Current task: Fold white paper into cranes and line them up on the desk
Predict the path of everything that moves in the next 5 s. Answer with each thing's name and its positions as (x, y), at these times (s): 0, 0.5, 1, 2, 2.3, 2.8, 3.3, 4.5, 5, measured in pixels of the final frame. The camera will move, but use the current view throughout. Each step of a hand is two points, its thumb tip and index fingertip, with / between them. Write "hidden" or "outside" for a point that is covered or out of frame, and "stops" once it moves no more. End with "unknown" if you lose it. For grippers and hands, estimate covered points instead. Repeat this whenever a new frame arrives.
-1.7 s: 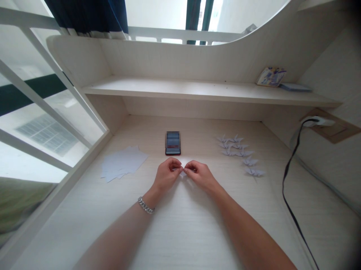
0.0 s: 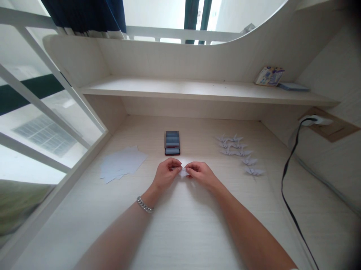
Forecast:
right hand: (187, 170)/(184, 171) (185, 168)/(186, 171) (185, 166)/(184, 168) (186, 166)/(186, 160) (187, 166)/(185, 161) (186, 166)/(186, 163) (186, 167)/(186, 165) (185, 169)/(183, 168) (185, 170)/(184, 168)

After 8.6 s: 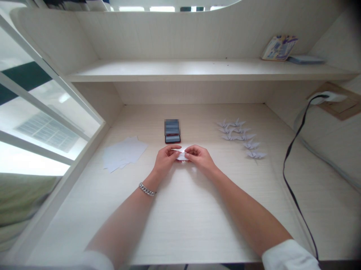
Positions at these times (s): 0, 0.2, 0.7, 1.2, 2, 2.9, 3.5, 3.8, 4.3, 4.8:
left hand: (182, 153)/(181, 148) (182, 153)/(182, 149) (184, 156)/(183, 152) (183, 155)/(181, 151) (184, 156)/(182, 152) (186, 159)/(185, 156) (185, 158)/(182, 154) (186, 158)/(184, 153) (184, 157)/(184, 153) (180, 152)/(179, 148)
right hand: (185, 155)/(185, 153) (185, 155)/(186, 152) (186, 154)/(186, 152) (186, 154)/(186, 151) (186, 155)/(185, 151) (187, 159)/(185, 155) (191, 158)/(186, 154) (187, 157)/(186, 153) (189, 155)/(188, 151) (193, 148)/(192, 147)

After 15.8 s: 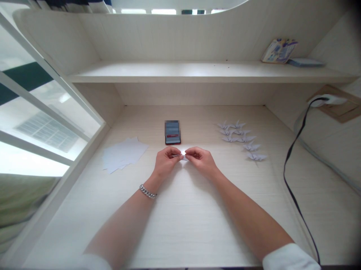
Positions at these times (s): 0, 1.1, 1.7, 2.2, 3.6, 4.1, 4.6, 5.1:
left hand: (184, 157)/(180, 153) (183, 157)/(180, 152) (183, 156)/(179, 151) (184, 158)/(184, 155) (182, 153)/(177, 144) (182, 154)/(180, 149) (182, 154)/(181, 151) (184, 153)/(183, 154)
right hand: (187, 156)/(186, 153) (187, 158)/(184, 160) (191, 158)/(187, 158) (188, 158)/(186, 159) (187, 155)/(186, 155) stops

